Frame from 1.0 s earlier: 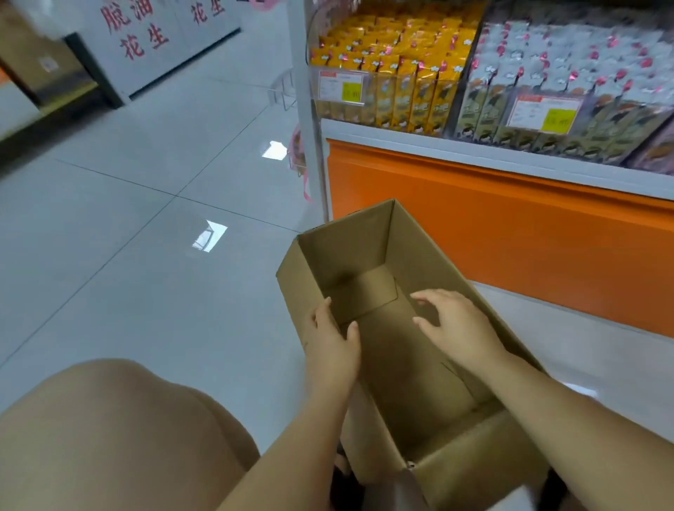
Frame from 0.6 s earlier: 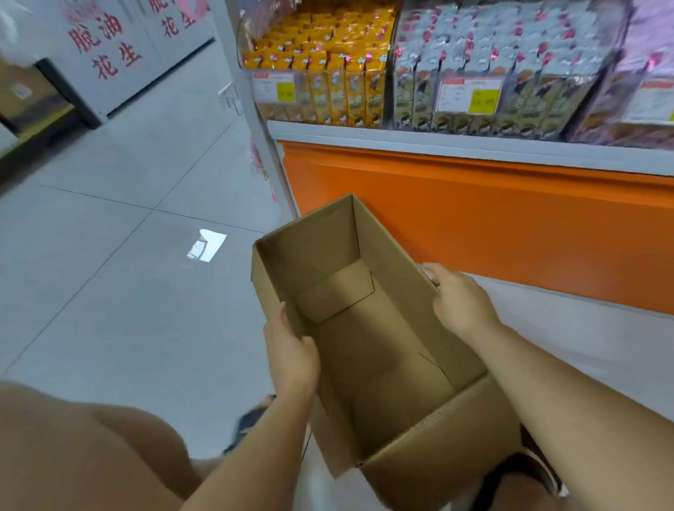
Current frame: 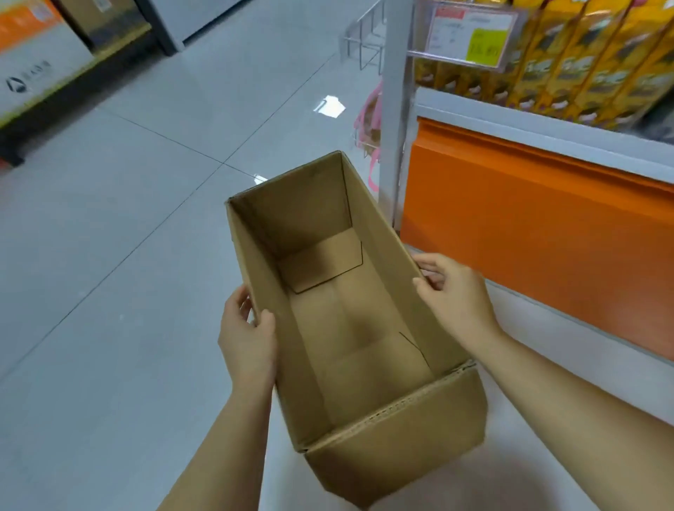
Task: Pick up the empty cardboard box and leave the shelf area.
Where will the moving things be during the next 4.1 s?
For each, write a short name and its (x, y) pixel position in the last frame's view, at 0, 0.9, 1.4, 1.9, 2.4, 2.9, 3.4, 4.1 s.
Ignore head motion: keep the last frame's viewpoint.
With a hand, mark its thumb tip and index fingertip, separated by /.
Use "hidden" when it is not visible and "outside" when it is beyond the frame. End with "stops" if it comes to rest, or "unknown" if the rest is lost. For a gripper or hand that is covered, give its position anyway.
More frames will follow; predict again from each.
empty brown cardboard box: (353, 327) outside hidden hidden outside outside outside outside
left hand: (261, 310)/(248, 281) outside unknown
right hand: (415, 277)/(407, 254) outside unknown

